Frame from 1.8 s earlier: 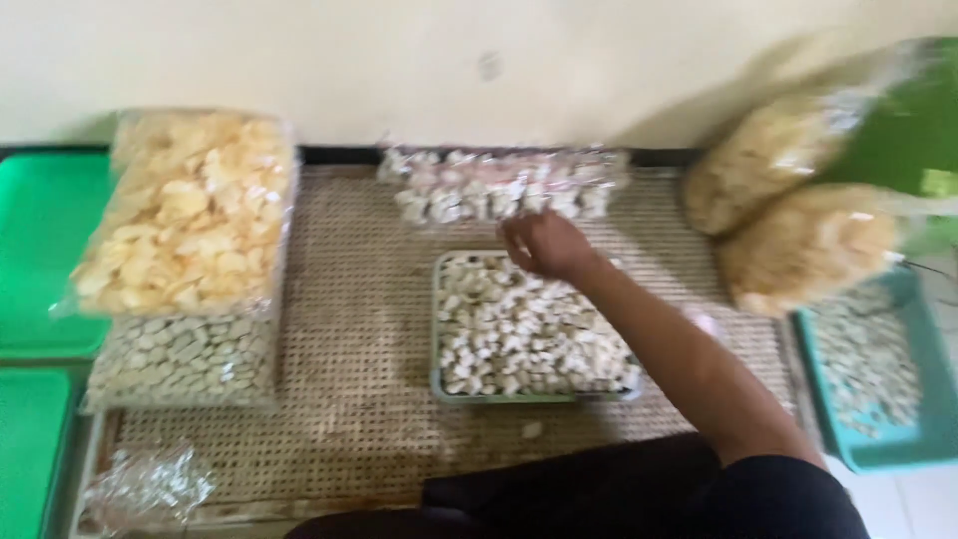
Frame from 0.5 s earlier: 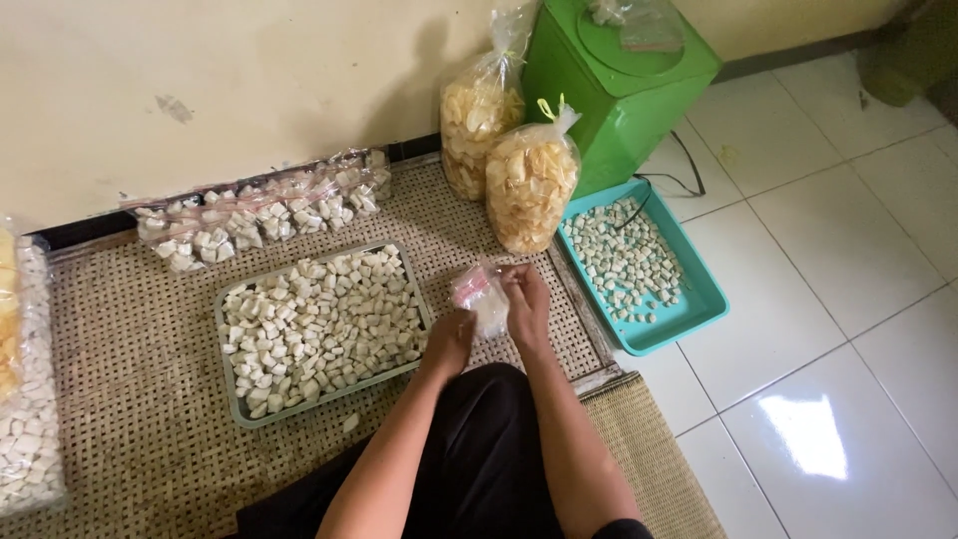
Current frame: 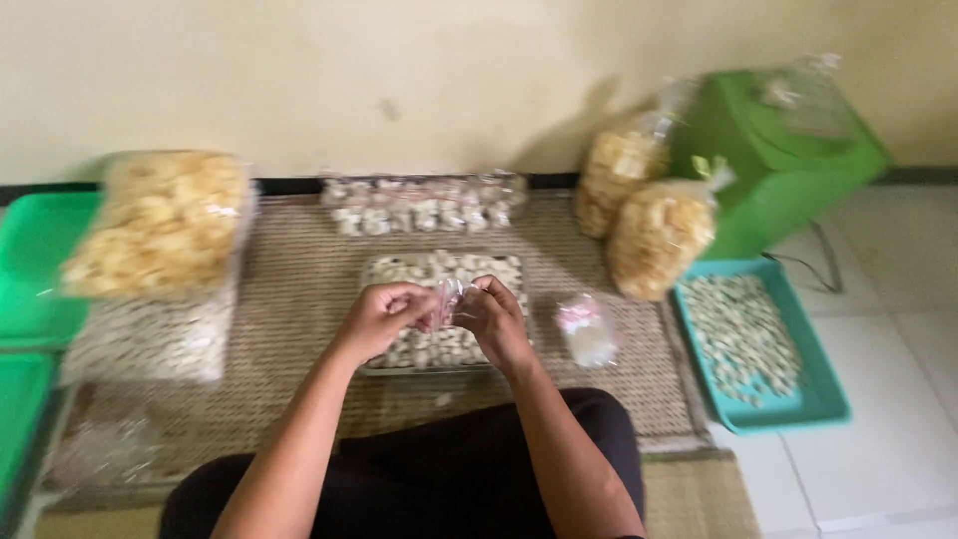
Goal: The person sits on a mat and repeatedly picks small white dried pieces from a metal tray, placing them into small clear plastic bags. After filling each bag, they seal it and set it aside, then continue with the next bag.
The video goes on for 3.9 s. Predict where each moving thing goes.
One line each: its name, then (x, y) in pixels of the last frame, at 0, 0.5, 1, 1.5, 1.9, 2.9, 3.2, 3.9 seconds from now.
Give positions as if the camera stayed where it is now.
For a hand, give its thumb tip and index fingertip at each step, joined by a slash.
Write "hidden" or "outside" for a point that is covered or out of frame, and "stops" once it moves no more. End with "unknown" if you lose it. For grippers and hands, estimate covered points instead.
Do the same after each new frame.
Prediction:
small clear zip bag with red stripe: (448, 302) (447, 325) (449, 317) (452, 321) (455, 323) (446, 334) (441, 389) hidden
left hand: (430, 299)/(436, 297) (433, 320)/(433, 315) (447, 321)/(444, 307) (448, 318)/(444, 309) (451, 313)/(444, 309) (436, 334)/(432, 349) (423, 353)/(417, 369) (411, 359)/(411, 375)
right hand: (470, 292)/(470, 290) (458, 311)/(460, 312) (449, 338)/(456, 319) (449, 331)/(456, 317) (459, 324)/(474, 320) (454, 351)/(453, 346) (423, 373)/(435, 375) (490, 375)/(494, 379)

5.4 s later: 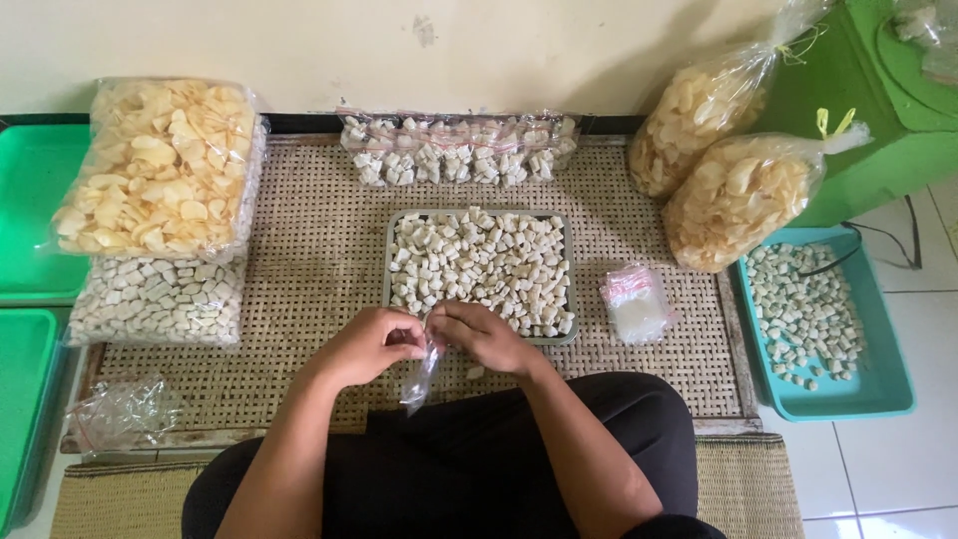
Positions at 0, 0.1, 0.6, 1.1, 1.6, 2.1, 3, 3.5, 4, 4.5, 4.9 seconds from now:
small clear zip bag with red stripe: (422, 374) (430, 379) (405, 378) (407, 355) (415, 329) (406, 345) (409, 375) (421, 367) (418, 339) stops
left hand: (421, 358)/(421, 356) (420, 360)/(421, 358) (426, 343)/(423, 340) (442, 359)/(418, 351) (444, 347)/(428, 337) (411, 309)/(443, 332) (423, 323)/(448, 370) (430, 313)/(452, 366) (406, 284)/(448, 337) (414, 285)/(445, 334) (402, 281)/(447, 328)
right hand: (436, 320)/(428, 338) (433, 334)/(427, 340) (417, 377)/(415, 369) (441, 361)/(400, 350) (460, 291)/(448, 289) (473, 248)/(473, 237) (426, 374)/(423, 380) (419, 372)/(424, 377) (482, 242)/(481, 240) (468, 244)/(466, 241) (471, 246)/(467, 242)

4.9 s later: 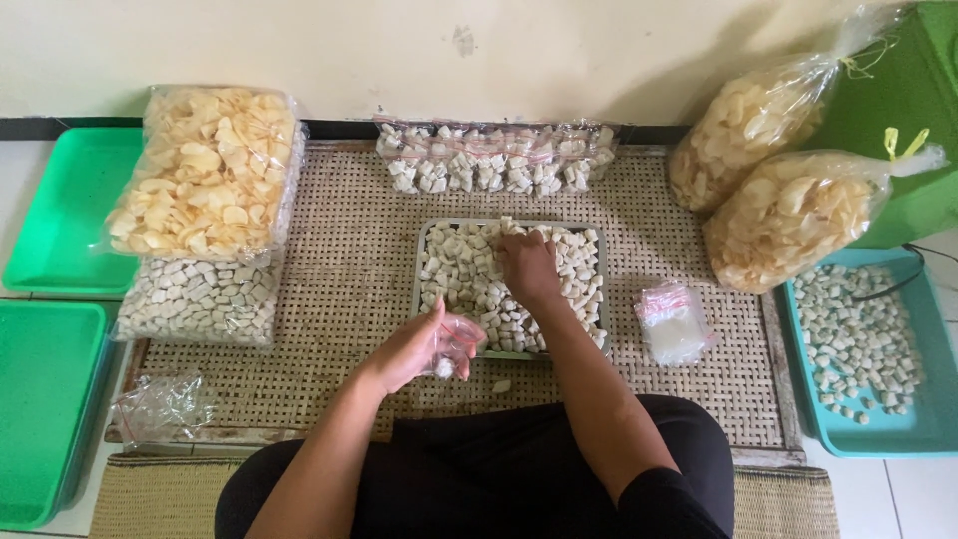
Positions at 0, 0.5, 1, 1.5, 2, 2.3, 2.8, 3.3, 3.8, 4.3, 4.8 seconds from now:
small clear zip bag with red stripe: (452, 349) (456, 359) (460, 372) (455, 375) (461, 345) (458, 343) (457, 345) (463, 360) (460, 363) (474, 360) (477, 359)
left hand: (436, 295)/(479, 343) (450, 310)/(484, 361) (473, 317)/(484, 371) (476, 328)/(477, 374) (457, 306)/(492, 337) (452, 301)/(488, 335) (444, 299)/(490, 337) (469, 311)/(500, 342) (454, 312)/(489, 354) (493, 367)/(494, 350) (493, 371)/(497, 361)
right hand: (503, 256)/(499, 252) (480, 351)/(480, 342) (471, 360)/(472, 356) (465, 365)/(469, 364) (592, 243)/(582, 232) (575, 246)/(564, 235) (582, 234)/(574, 233) (484, 338)/(485, 324) (470, 338)/(461, 339) (480, 340)/(474, 330) (476, 337)/(475, 334)

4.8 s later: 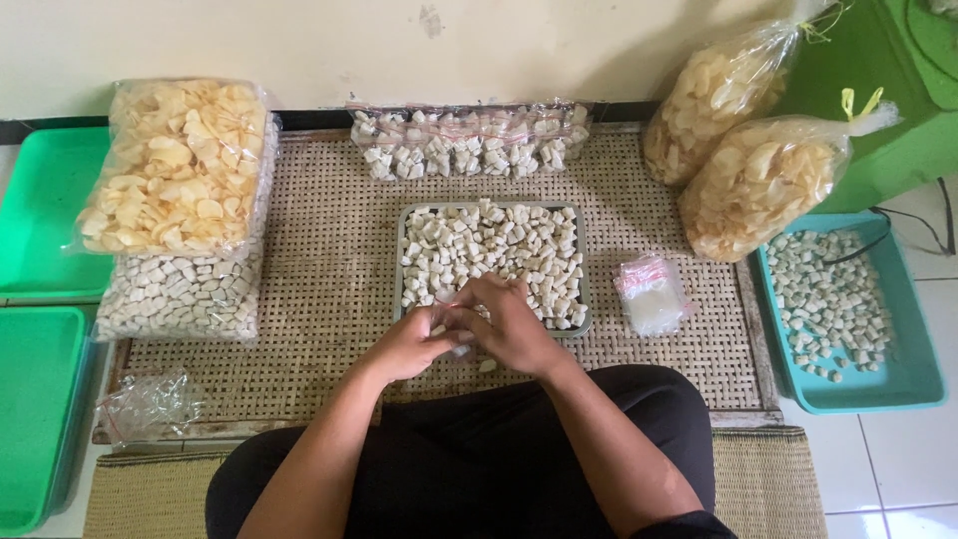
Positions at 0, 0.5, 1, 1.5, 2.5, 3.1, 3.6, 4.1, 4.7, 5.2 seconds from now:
small clear zip bag with red stripe: (457, 338) (453, 356) (447, 323) (438, 323) (442, 333) (447, 321) (453, 323) (443, 319) (402, 302) (407, 303)
left hand: (473, 349)/(477, 340) (462, 349)/(476, 321) (440, 299)/(482, 302) (401, 279)/(465, 300) (421, 288)/(474, 303) (472, 339)/(478, 322) (474, 345)/(472, 330) (466, 316)/(476, 314) (360, 271)/(427, 272) (365, 270)/(432, 271)
right hand: (454, 317)/(454, 314) (446, 330)/(431, 322) (587, 238)/(578, 226) (559, 258)/(560, 251) (444, 327)/(440, 312) (458, 303)/(456, 301) (458, 306)/(451, 312) (551, 237)/(550, 228) (558, 278)/(553, 263) (543, 270)/(535, 257)

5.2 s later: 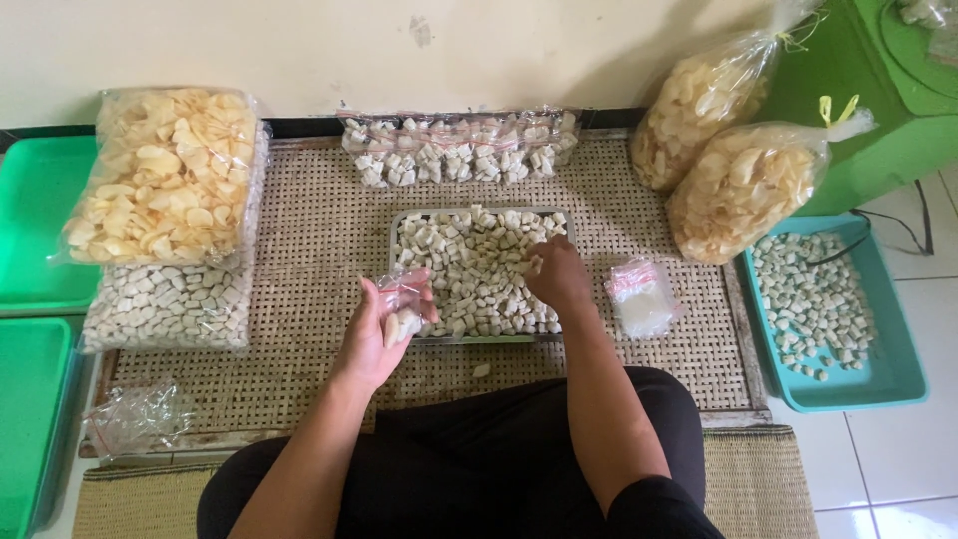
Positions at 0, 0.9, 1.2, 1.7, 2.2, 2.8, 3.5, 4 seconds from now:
small clear zip bag with red stripe: (401, 307) (429, 320) (434, 330) (438, 332) (446, 344) (421, 315) (417, 322) (431, 339)
small white dried piece: (533, 266) (457, 274) (441, 300) hidden hidden hidden hidden hidden
left hand: (359, 274)/(426, 275) (410, 288)/(457, 301) (424, 291)/(463, 313) (417, 304)/(458, 316) (471, 342)/(472, 334) (378, 273)/(452, 289) (381, 276)/(445, 296) (416, 290)/(460, 324)
right hand: (535, 272)/(527, 259) (465, 279)/(454, 264) (454, 306)/(445, 292) (447, 326)/(442, 311) (449, 319)/(441, 318) (518, 266)/(515, 256) (511, 259)/(507, 256) (444, 307)/(434, 313)

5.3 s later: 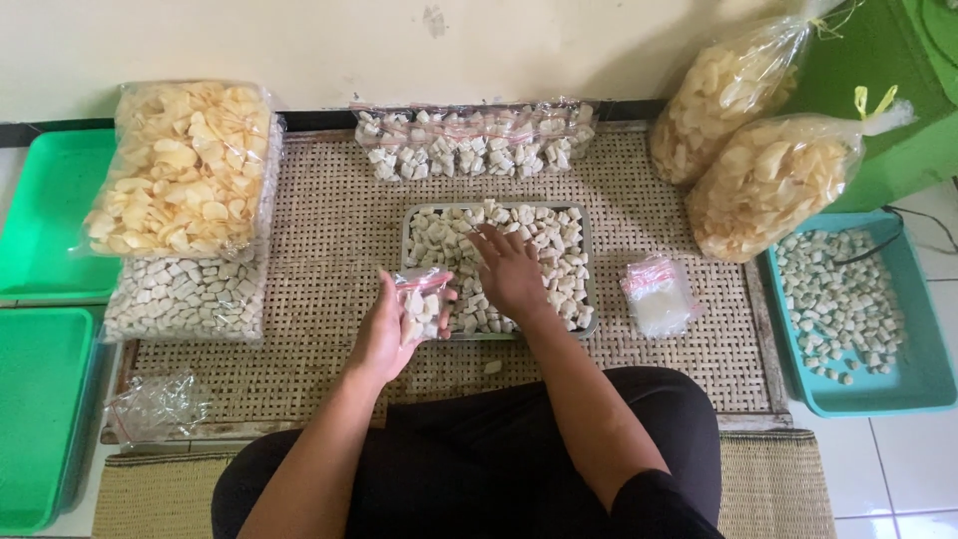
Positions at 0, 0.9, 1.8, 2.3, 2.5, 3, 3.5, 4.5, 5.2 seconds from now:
small clear zip bag with red stripe: (421, 304) (435, 312) (437, 320) (408, 296) (411, 298) (423, 303) (426, 310) (431, 327) (407, 306)
small white dried piece: hidden hidden hidden hidden hidden (449, 251) (430, 292) hidden hidden
left hand: (376, 267)/(450, 276) (417, 276)/(463, 299) (455, 307)/(469, 311) (410, 285)/(436, 295) (373, 270)/(439, 278) (389, 272)/(450, 292) (401, 277)/(454, 298) (443, 309)/(463, 309) (357, 272)/(440, 286)
right hand: (482, 264)/(468, 237) (451, 281)/(447, 275) (451, 299)/(436, 296) (488, 261)/(479, 252) (475, 276)/(472, 265) (454, 251)/(449, 242) (432, 289)/(428, 286) (454, 299)/(440, 282) (490, 284)/(477, 277)

